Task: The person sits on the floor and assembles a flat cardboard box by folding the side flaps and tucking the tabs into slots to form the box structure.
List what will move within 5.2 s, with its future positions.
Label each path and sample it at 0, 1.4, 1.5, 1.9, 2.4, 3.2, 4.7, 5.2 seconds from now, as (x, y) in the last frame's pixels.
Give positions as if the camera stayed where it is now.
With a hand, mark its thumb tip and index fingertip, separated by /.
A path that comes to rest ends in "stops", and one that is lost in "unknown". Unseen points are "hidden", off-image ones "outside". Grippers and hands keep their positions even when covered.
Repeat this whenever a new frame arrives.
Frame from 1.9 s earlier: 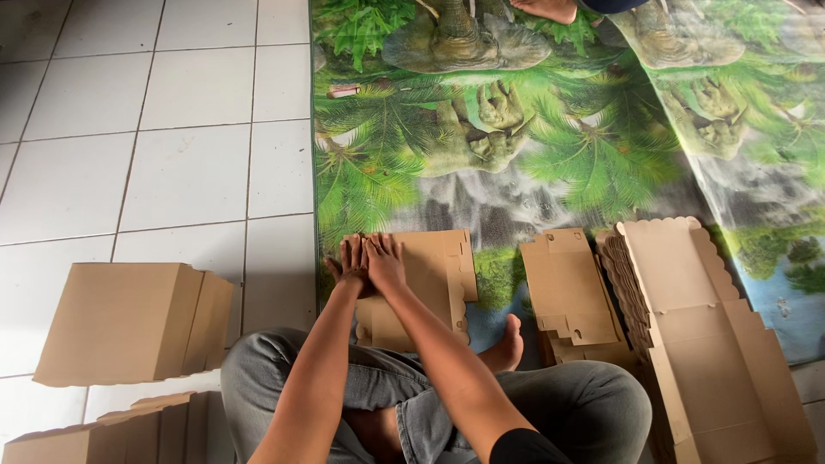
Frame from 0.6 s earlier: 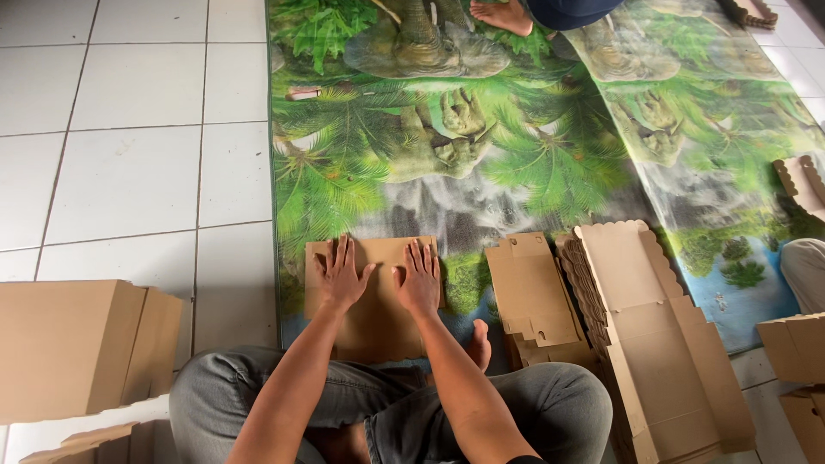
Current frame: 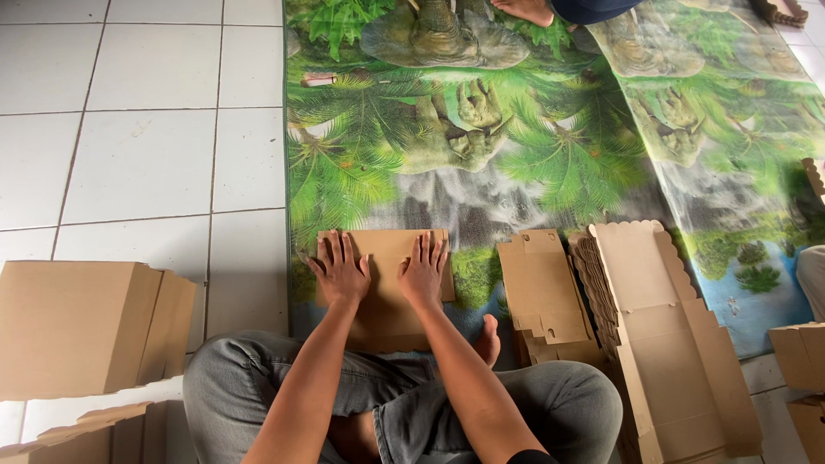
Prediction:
brown cardboard box blank with scalloped lid: (384, 286) (384, 285) (386, 284) (385, 285) (391, 291) (390, 289) (397, 269) (389, 251)
left hand: (366, 256)/(344, 235) (377, 283)/(354, 238) (347, 273)/(351, 239) (365, 274)/(353, 235) (337, 309)/(343, 276) (328, 314)/(364, 274) (348, 252)/(337, 274) (346, 252)/(336, 257)
right hand: (407, 259)/(417, 236) (394, 261)/(412, 238) (368, 258)/(381, 232) (403, 256)/(412, 233) (447, 343)/(438, 280) (455, 337)/(422, 284) (447, 260)/(451, 261) (439, 250)/(445, 252)

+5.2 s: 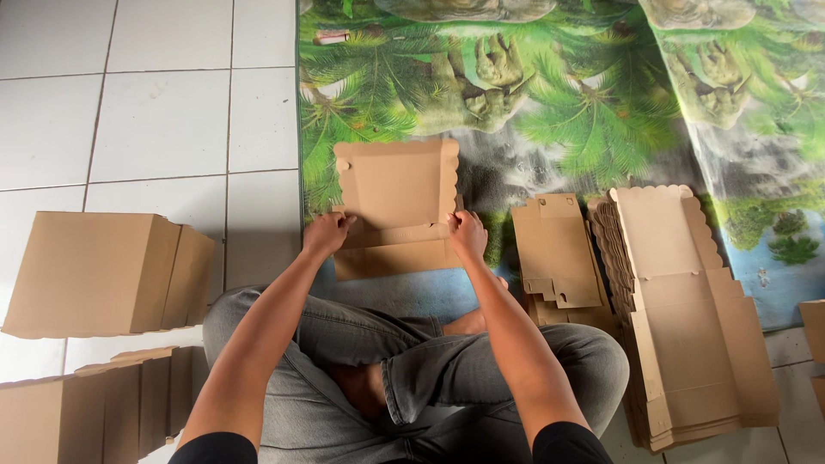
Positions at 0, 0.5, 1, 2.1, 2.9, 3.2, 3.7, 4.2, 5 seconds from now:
left hand: (353, 217)/(345, 222) (353, 215)/(340, 222) (394, 254)/(395, 231) (350, 232)/(334, 222) (365, 234)/(343, 219) (390, 250)/(373, 231) (384, 255)/(389, 233) (392, 253)/(392, 228) (386, 254)/(384, 235)
right hand: (447, 217)/(454, 219) (447, 216)/(458, 207) (440, 217)/(451, 213) (416, 237)/(432, 210) (416, 239)/(427, 212) (413, 238)/(425, 216) (406, 247)/(395, 224) (439, 246)/(442, 223) (405, 245)/(391, 229)

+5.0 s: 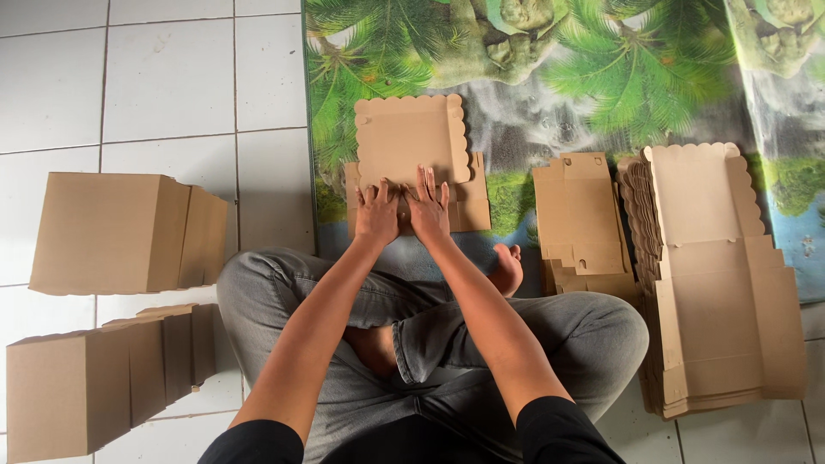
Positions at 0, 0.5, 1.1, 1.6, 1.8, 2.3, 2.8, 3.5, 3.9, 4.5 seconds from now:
left hand: (397, 214)/(395, 195) (412, 216)/(406, 185) (390, 210)/(385, 186) (392, 217)/(373, 186) (384, 222)/(373, 187) (412, 214)/(374, 187) (411, 201)/(378, 178) (401, 196)/(370, 181) (403, 199)/(371, 181) (392, 201)/(372, 180)
right hand: (417, 206)/(402, 188) (444, 204)/(438, 186) (436, 207)/(438, 185) (429, 207)/(431, 185) (413, 208)/(399, 187) (432, 207)/(425, 186) (441, 203)/(447, 179) (442, 201)/(446, 179) (442, 201)/(446, 178) (422, 205)/(405, 182)

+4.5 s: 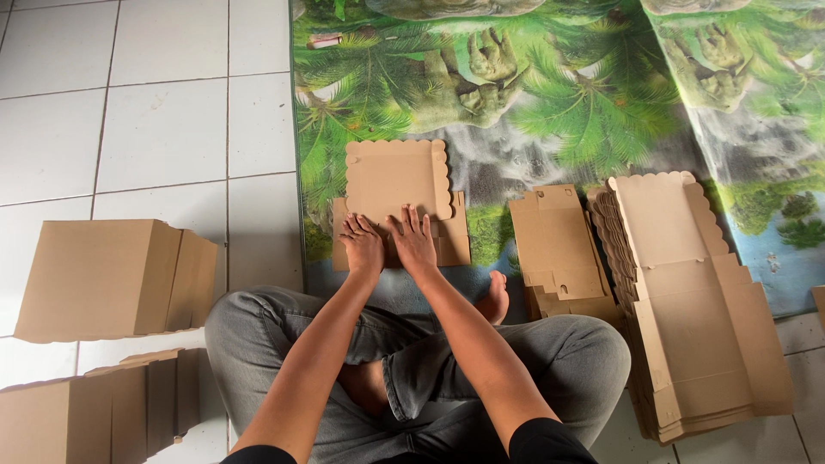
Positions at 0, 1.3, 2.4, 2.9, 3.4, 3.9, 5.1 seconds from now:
brown cardboard box blank with scalloped lid: (400, 206) (400, 207) (399, 206) (391, 204) (417, 227) (396, 221) (359, 210)
left hand: (377, 237)/(357, 218) (380, 240)/(362, 210) (380, 235)/(364, 209) (386, 234)/(354, 216) (357, 227)/(339, 221) (358, 236)/(327, 232) (387, 242)/(360, 220)
right hand: (405, 239)/(388, 218) (410, 238)/(396, 217) (403, 240)/(389, 220) (438, 231)/(447, 208) (438, 249)/(489, 241) (407, 260)/(433, 226) (458, 244)/(472, 222)

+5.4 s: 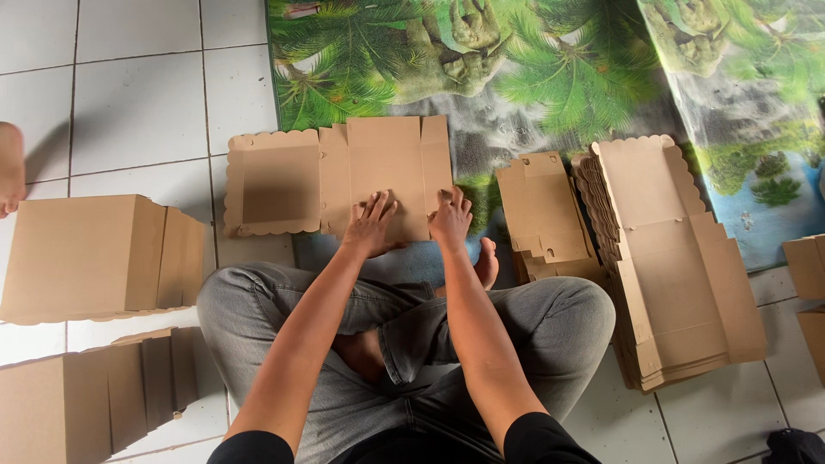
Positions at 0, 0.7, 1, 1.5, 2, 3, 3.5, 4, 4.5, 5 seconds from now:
brown cardboard box blank with scalloped lid: (346, 180) (329, 177) (328, 178) stops
left hand: (399, 244)/(395, 205) (392, 253)/(406, 213) (398, 253)/(412, 219) (401, 251)/(413, 213) (399, 251)/(409, 208) (402, 254)/(408, 208) (405, 252)/(408, 204) (404, 253)/(409, 206) stops
right hand: (434, 216)/(440, 193) (434, 216)/(432, 207) (429, 213)/(440, 191) (414, 243)/(412, 223) (410, 242)/(408, 222) (414, 238)/(407, 221) (424, 250)/(426, 213) (428, 251)/(427, 213) (432, 243)/(428, 213) (427, 240)/(419, 211)

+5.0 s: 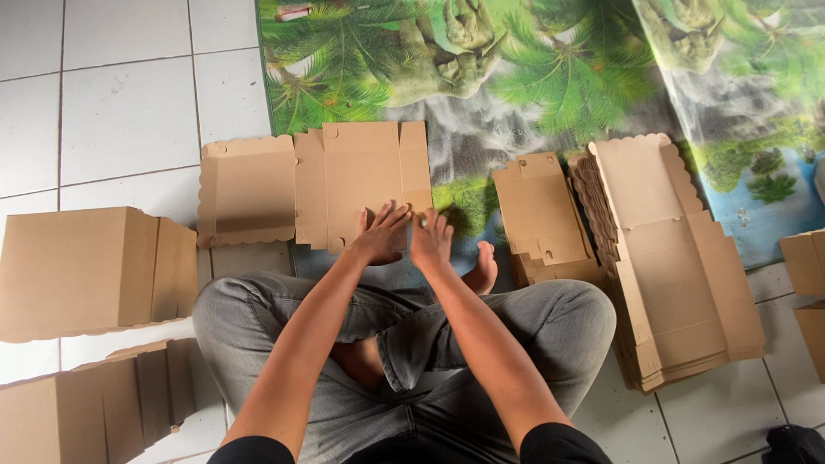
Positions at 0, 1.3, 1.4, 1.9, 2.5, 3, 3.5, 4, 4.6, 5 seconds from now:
brown cardboard box blank with scalloped lid: (318, 186) (328, 182) (327, 183) (326, 183) (327, 182) (328, 184) (326, 184) (345, 173) (358, 168) (362, 171)
left hand: (400, 257)/(408, 216) (349, 202)/(339, 201) (347, 204)/(344, 204) (358, 210)/(340, 200) (357, 211)/(341, 202) (392, 224)/(395, 209) (364, 234)/(352, 219) (373, 239)/(373, 212) (374, 241)/(381, 199) (373, 226)/(377, 209)
right hand: (426, 245)/(417, 216) (415, 235)/(416, 205) (419, 235)/(416, 205) (410, 233)/(402, 205) (403, 237)/(391, 214) (416, 229)/(413, 207) (417, 235)/(414, 204) (417, 236)/(432, 205) (407, 233)/(414, 200) (410, 232)/(417, 202)

